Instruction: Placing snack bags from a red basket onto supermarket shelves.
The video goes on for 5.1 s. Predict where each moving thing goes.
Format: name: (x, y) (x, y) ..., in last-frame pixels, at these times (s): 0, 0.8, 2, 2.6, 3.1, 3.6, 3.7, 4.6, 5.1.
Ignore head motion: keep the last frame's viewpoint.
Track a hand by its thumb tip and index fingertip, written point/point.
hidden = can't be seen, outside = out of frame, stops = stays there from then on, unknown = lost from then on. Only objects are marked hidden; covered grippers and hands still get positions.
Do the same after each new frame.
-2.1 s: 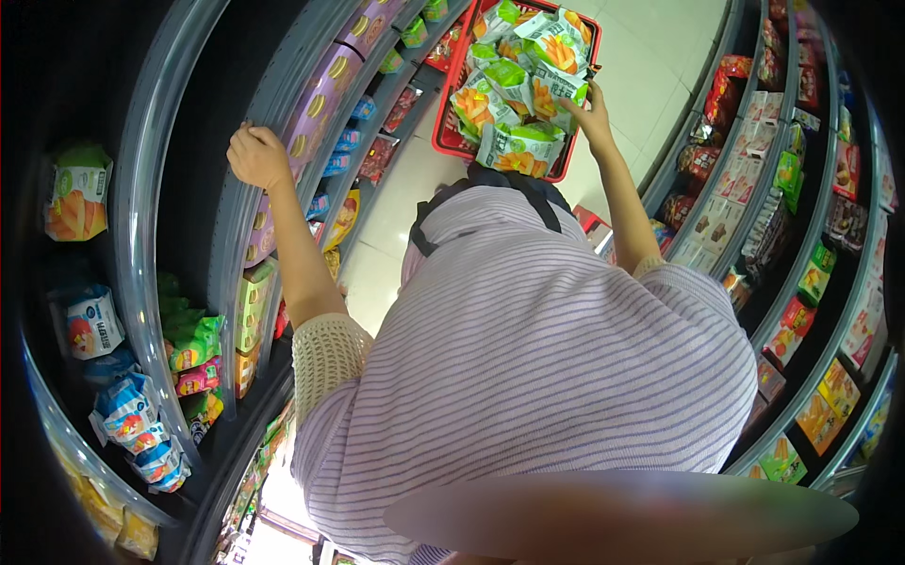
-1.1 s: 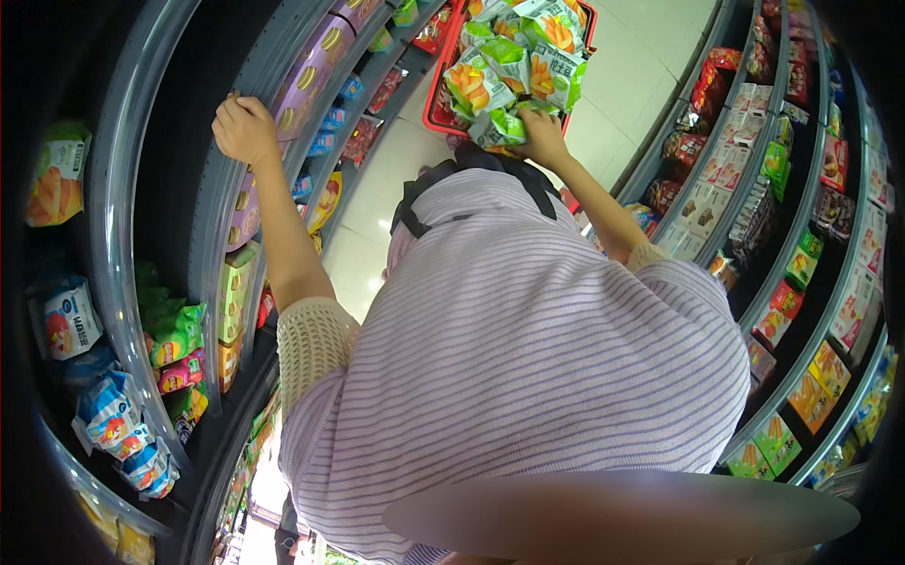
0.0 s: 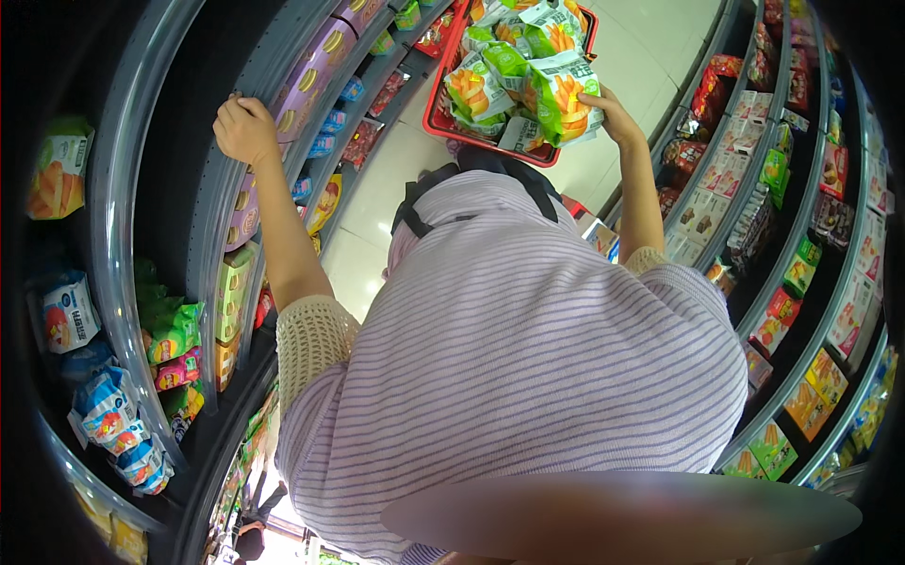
green and white potato stick bag: (59, 169) (59, 169) (65, 140) outside (640, 69) outside outside outside outside
green and white potato stick bag: hidden hidden (48, 191) (70, 141) (46, 233) (354, 169) (349, 184) (371, 169) (392, 143)
right hand: (581, 94)/(572, 81) (509, 42)/(498, 8) unknown

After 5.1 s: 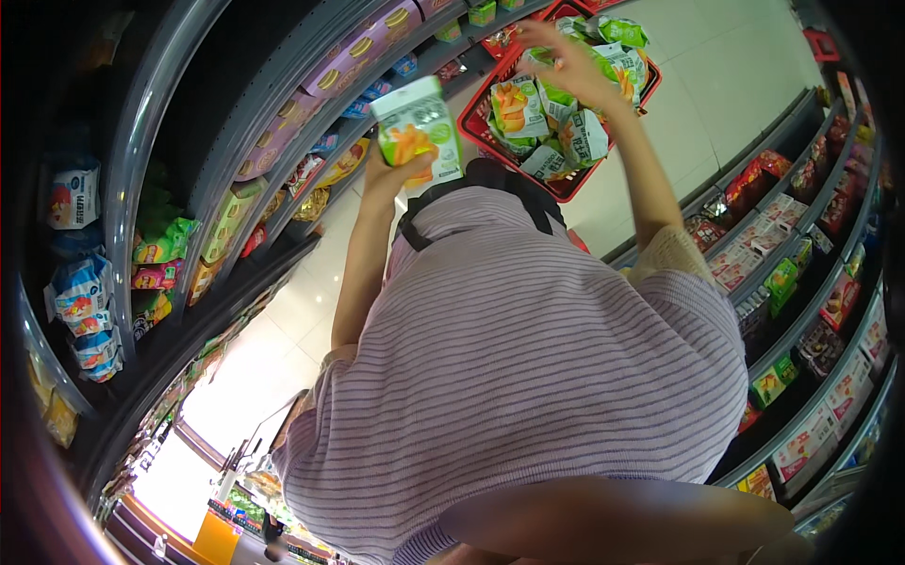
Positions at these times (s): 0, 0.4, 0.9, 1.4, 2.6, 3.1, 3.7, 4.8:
green and white potato stick bag: (419, 134) (486, 128) (534, 48) (503, 72) stops
green and white potato stick bag: hidden hidden hidden hidden hidden hidden (479, 96) (590, 67)
left hand: (428, 156)/(409, 130) (482, 159)/(476, 105) (532, 109)/(508, 82) (514, 124)/(503, 99) unknown
right hand: (525, 69)/(524, 23) (495, 152)/(483, 98) (541, 68)/(558, 29) (509, 63)/(497, 57) (494, 146)/(485, 133) (515, 159)/(511, 146) (484, 136)/(515, 98) (551, 89)/(584, 64)

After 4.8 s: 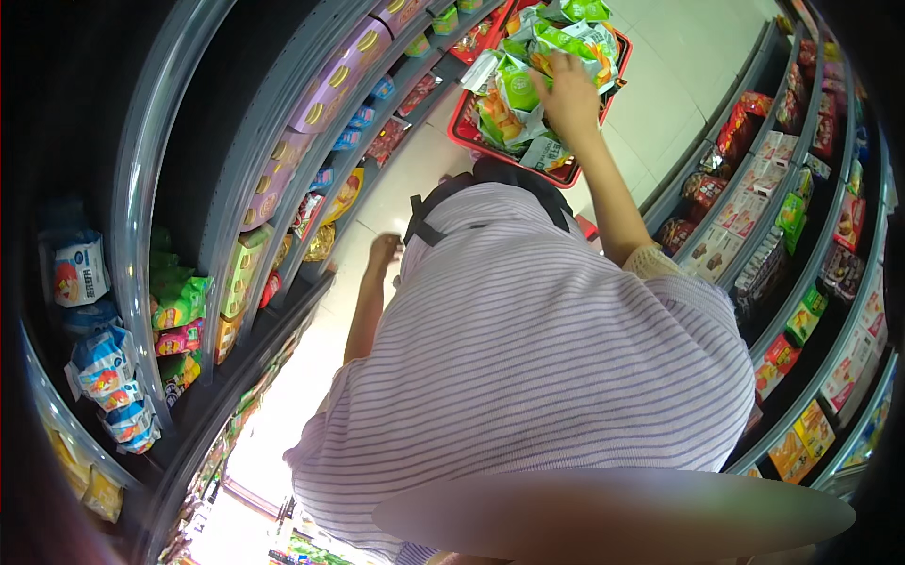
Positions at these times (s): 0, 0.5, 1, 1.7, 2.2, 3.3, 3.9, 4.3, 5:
green and white potato stick bag: (572, 123) (572, 123) (572, 123) (570, 114) (601, 109) (333, 193) (180, 267) (76, 128) (51, 218)
green and white potato stick bag: (563, 49) (562, 49) (557, 50) (441, 139) (410, 132) (314, 246) (216, 312) (248, 293) (235, 277)
left hand: (400, 237)/(400, 235) (407, 267)/(407, 266) (394, 267)/(392, 266) (429, 143)/(421, 129) (398, 143)/(396, 128) (302, 297)/(307, 239) (220, 347)/(213, 292) (249, 324)/(248, 287) (248, 303)/(234, 276)
right hand: (531, 79)/(557, 48) (567, 66)/(585, 38) (584, 53)/(579, 44) (548, 128)/(582, 93) (621, 119)/(624, 99) (335, 136)/(333, 139) (216, 278)/(165, 192) unknown

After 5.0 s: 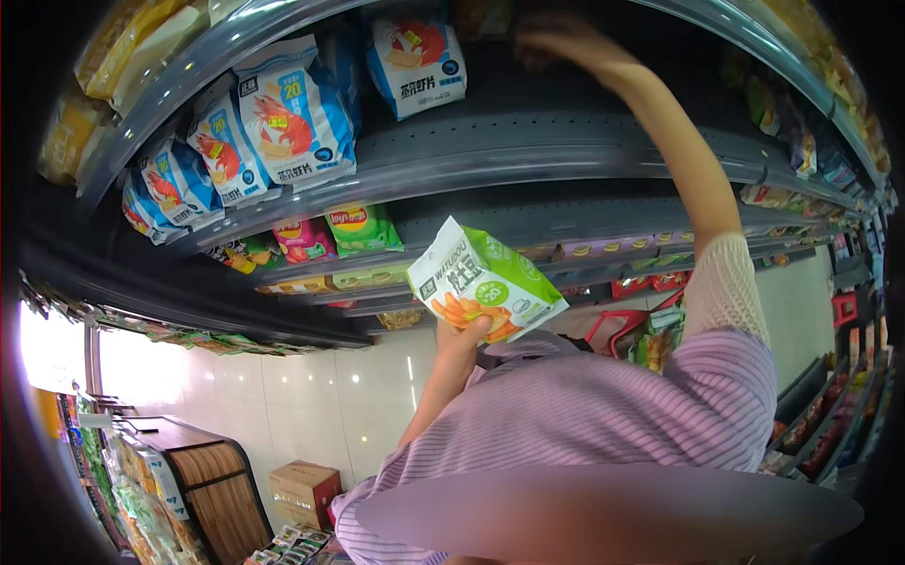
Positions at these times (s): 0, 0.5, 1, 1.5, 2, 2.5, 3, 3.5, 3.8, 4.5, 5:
green and white potato stick bag: (484, 285) (534, 73) (487, 33) (492, 37) (496, 41) (496, 41) (496, 41) (496, 41) (496, 41) hidden hidden
green and white potato stick bag: hidden hidden hidden hidden (679, 340) (692, 303) (605, 262) (592, 264) (602, 222) (503, 60) (506, 54)
left hand: (486, 316)/(469, 281) (483, 134)/(463, 96) (498, 152)/(493, 139) (480, 146)/(479, 136) (490, 139)/(470, 136) (487, 138)/(476, 131) (580, 228)/(570, 215) (569, 212)/(566, 219) (548, 163)/(552, 161) (525, 150)/(525, 138) (516, 136)/(503, 133)
right hand: (522, 51)/(510, 46) (563, 75)/(548, 74) (494, 38)/(487, 16) (639, 114)/(630, 96) (662, 356)/(692, 347) (703, 328)/(703, 312) (621, 311)/(626, 253) (607, 324)/(612, 261) (620, 264)/(608, 218) (517, 66)/(531, 33) (695, 309)/(700, 299)

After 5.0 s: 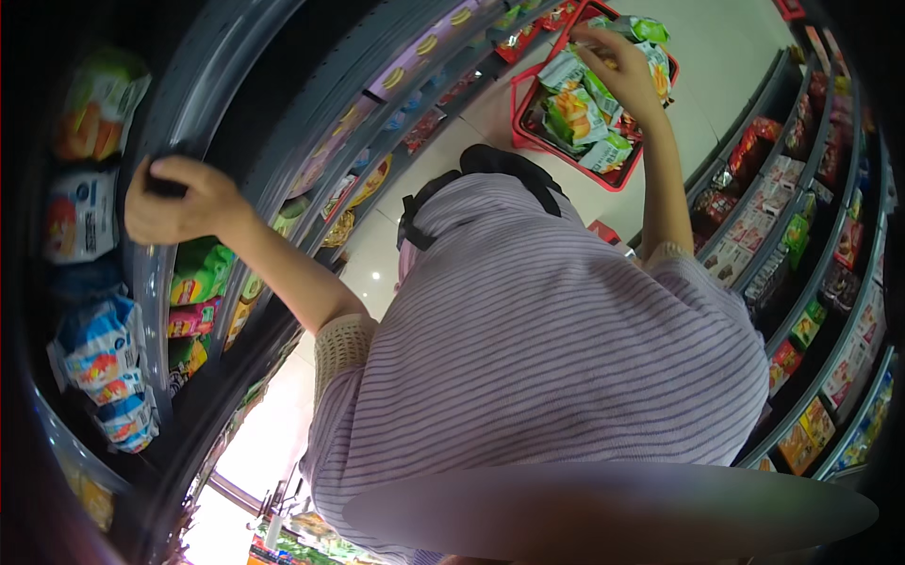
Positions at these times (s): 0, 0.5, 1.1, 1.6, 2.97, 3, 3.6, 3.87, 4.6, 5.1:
green and white potato stick bag: (561, 69) (561, 69) (556, 75) outside (119, 159) stops
green and white potato stick bag: (602, 96) (606, 82) (623, 89) (623, 89) (623, 89) (623, 89) (623, 89) (609, 85) stops
left hand: (153, 157)/(150, 161) (126, 181)/(139, 193) (123, 188)/(137, 199) (137, 173)/(143, 184) (151, 171)/(145, 163) (150, 172)/(145, 164) (138, 191)/(138, 190) (138, 189)/(137, 189) (131, 191)/(134, 198) (132, 193)/(135, 196)
right hand: (580, 56)/(581, 38) (599, 99)/(612, 80) (568, 83)/(554, 53) outside outside (463, 0)/outside (590, 109)/(602, 109) (601, 90)/(611, 87) (585, 118)/(600, 124) (573, 121)/(589, 124)

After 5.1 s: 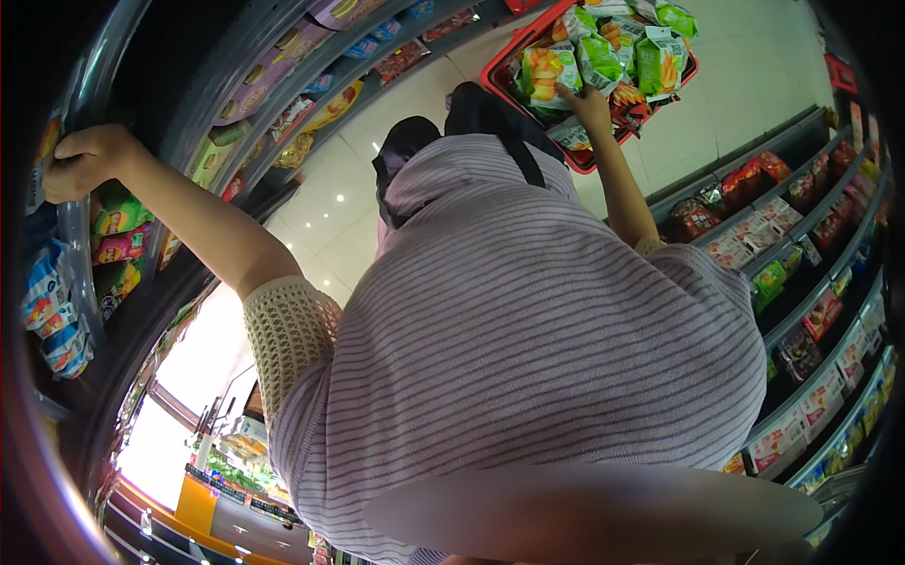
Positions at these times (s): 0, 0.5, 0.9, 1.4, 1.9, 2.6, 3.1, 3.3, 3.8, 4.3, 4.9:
green and white potato stick bag: (549, 75) (525, 55) (505, 36) (492, 51) (463, 11) hidden hidden hidden hidden hidden hidden
green and white potato stick bag: (600, 61) (600, 61) (600, 61) (600, 61) (600, 61) (600, 61) (600, 61) (600, 61) (600, 61) (611, 54) outside
right hand: (556, 86)/(575, 95) (552, 73)/(552, 70) (542, 52)/(535, 32) (526, 70)/(522, 46) (509, 52)/(501, 19) unknown

